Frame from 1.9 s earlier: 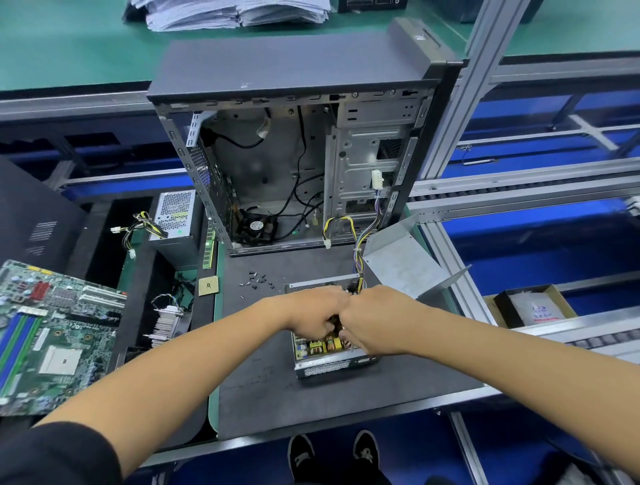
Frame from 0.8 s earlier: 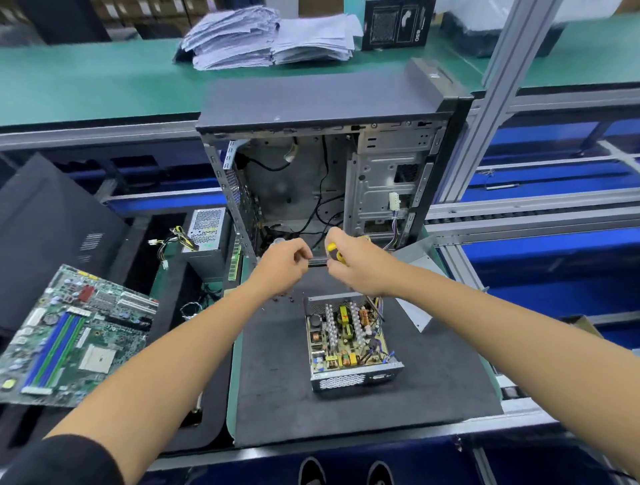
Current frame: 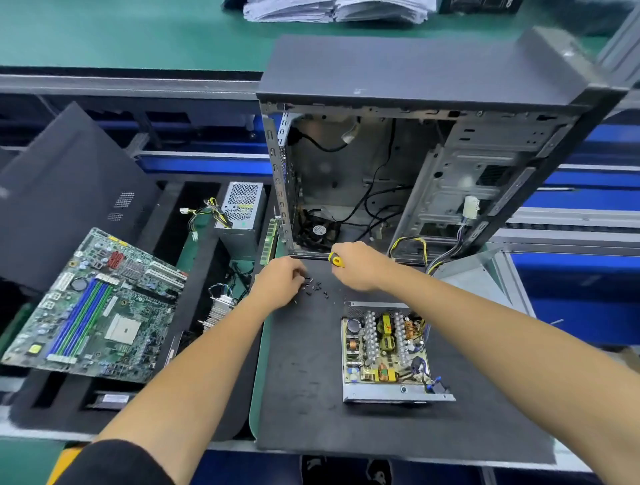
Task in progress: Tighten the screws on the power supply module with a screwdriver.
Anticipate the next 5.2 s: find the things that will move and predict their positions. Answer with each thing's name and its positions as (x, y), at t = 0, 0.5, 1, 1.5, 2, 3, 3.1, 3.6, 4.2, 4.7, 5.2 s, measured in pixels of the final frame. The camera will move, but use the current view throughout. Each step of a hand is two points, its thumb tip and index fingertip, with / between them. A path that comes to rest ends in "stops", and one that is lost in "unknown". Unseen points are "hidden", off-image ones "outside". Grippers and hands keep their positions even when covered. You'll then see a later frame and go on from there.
yellow and black screwdriver: (337, 261) (337, 260) (347, 258) (354, 249) (374, 232) (393, 250) (392, 249) (395, 251) (414, 250) (433, 265) (481, 300)
left hand: (298, 276)/(307, 275) (303, 273)/(309, 269) (327, 292)/(331, 292) (333, 282)/(334, 283) (350, 282)/(350, 282) (363, 291)/(362, 282) (364, 291)/(361, 283) (367, 292)/(365, 286) (386, 292)/(387, 276) (397, 301)/(392, 302) (430, 375)/(452, 375)
right hand: (336, 263)/(344, 267) (336, 264)/(344, 266) (351, 265)/(357, 264) (353, 254)/(365, 257) (366, 204)/(381, 226) (387, 228)/(401, 246) (388, 226)/(401, 244) (389, 228)/(403, 245) (411, 223)/(421, 243) (428, 234)/(440, 255) (470, 273)/(489, 293)

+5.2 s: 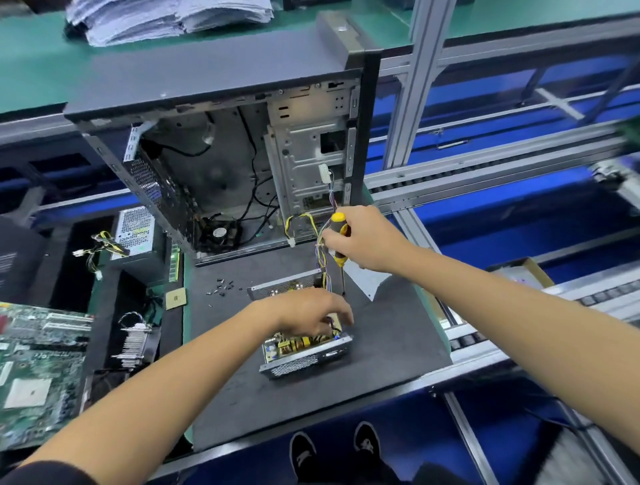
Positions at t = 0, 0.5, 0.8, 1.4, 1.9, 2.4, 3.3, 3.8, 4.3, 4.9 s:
yellow and black screwdriver: (340, 249) (341, 256) (333, 259) (337, 259) (335, 260) (336, 262) (326, 264) (323, 260) (316, 191) (309, 167)
open power supply module: (302, 330) (301, 331) (301, 331) (302, 332) (300, 329) (300, 329) (298, 323) (298, 318) (287, 296) (279, 268)
left hand: (330, 328)/(350, 322) (322, 325)/(346, 333) (322, 327)/(350, 334) (315, 327)/(330, 336) (318, 324)/(342, 329) (312, 322)/(332, 331) (324, 364)/(340, 334) (329, 356)/(320, 349) (315, 287)/(320, 286) (300, 247)/(307, 246)
right hand: (325, 229)/(345, 241) (325, 238)/(344, 248) (317, 243)/(338, 250) (319, 240)/(339, 249) (317, 241)/(338, 249) (318, 243)/(337, 251) (309, 247)/(331, 255) (306, 246)/(328, 253) (300, 166)/(320, 179) (294, 142)/(311, 156)

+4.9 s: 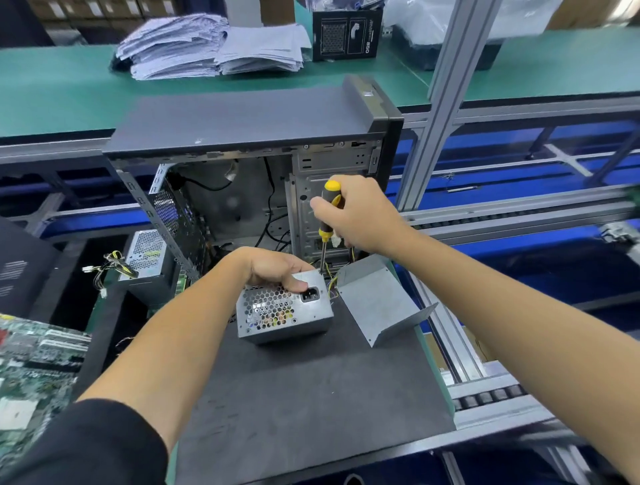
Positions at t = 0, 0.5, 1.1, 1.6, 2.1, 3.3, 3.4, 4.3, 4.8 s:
yellow and black screwdriver: (327, 220) (329, 247) (327, 248) (323, 266) (323, 270) (322, 269) (326, 270) (325, 272) (326, 260)
right hand: (315, 196)/(329, 210) (315, 227)/(332, 240) (313, 229)/(328, 240) (307, 251)/(317, 248) (317, 252)/(318, 247) (317, 250)/(323, 248) (315, 240)/(323, 241) (315, 249)/(318, 241) (324, 255)/(321, 248)

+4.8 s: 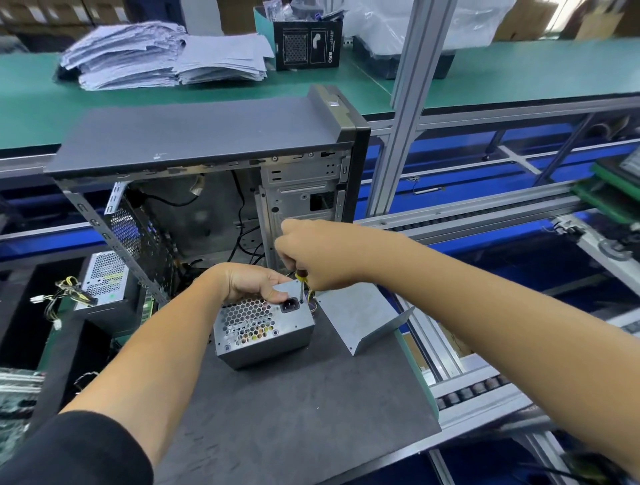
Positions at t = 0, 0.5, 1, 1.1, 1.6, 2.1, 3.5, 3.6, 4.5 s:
yellow and black screwdriver: (302, 274) (299, 277) (301, 285) (303, 287) (307, 288) (304, 292) (175, 288) (178, 284) (165, 289)
left hand: (287, 306)/(299, 302) (288, 303)/(299, 307) (288, 306)/(296, 308) (288, 311)/(298, 309) (286, 308)/(303, 304) (284, 308)/(295, 312) (208, 345)/(212, 341) (210, 341)/(211, 337) (181, 348)/(177, 348)
right hand: (300, 269)/(296, 262) (299, 258)/(300, 258) (282, 254)/(306, 256) (281, 260)/(305, 257) (293, 264)/(304, 258) (284, 256)/(294, 254) (165, 291)/(172, 286) (166, 288)/(173, 283) (154, 293)/(160, 288)

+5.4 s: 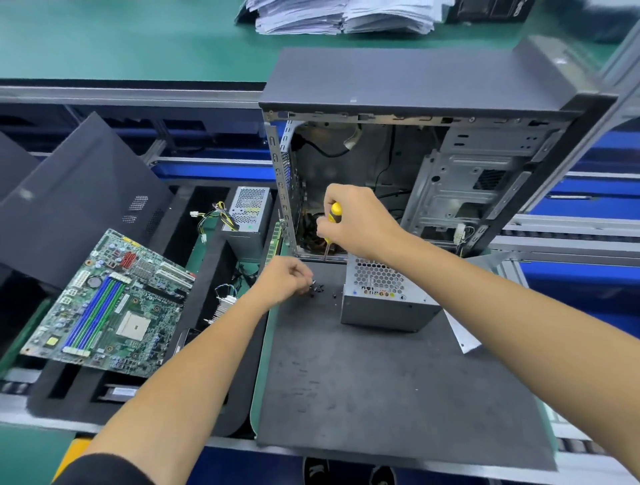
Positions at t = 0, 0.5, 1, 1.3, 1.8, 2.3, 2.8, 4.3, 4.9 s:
yellow and black screwdriver: (333, 223) (384, 198) (433, 215) (430, 221) (433, 216) (435, 217) (436, 228) (429, 251) (430, 256)
left hand: (305, 284)/(309, 281) (368, 250)/(366, 248) (406, 263)/(400, 261) (405, 264)/(403, 263) (404, 260)/(400, 258) (409, 267)/(407, 264) (413, 276)/(415, 270) (407, 277)/(411, 270) (402, 277)/(408, 255)
right hand: (322, 217)/(332, 216) (374, 181)/(383, 181) (421, 198)/(435, 199) (419, 207)/(430, 205) (420, 200)/(432, 199) (422, 201)/(433, 202) (419, 217)/(430, 218) (414, 219)/(438, 219) (411, 215)/(435, 218)

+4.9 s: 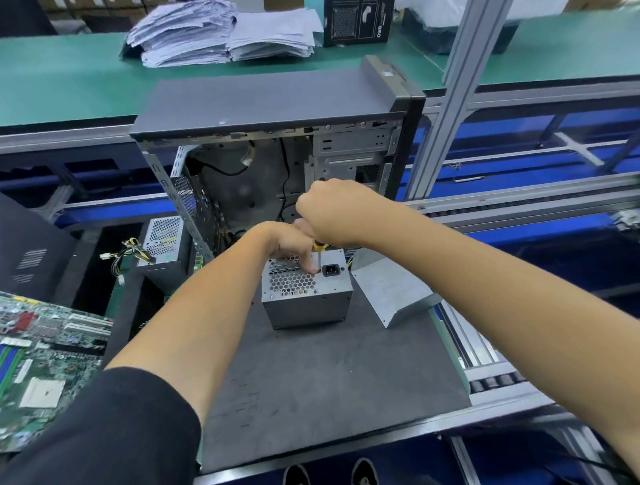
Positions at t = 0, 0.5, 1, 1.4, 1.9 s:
yellow and black screwdriver: (319, 246) (324, 244) (318, 238) (319, 238) (318, 231)
right hand: (296, 214)/(316, 213) (316, 223)/(329, 217) (311, 219)/(316, 216) (308, 219)/(321, 214) (312, 226)/(312, 215)

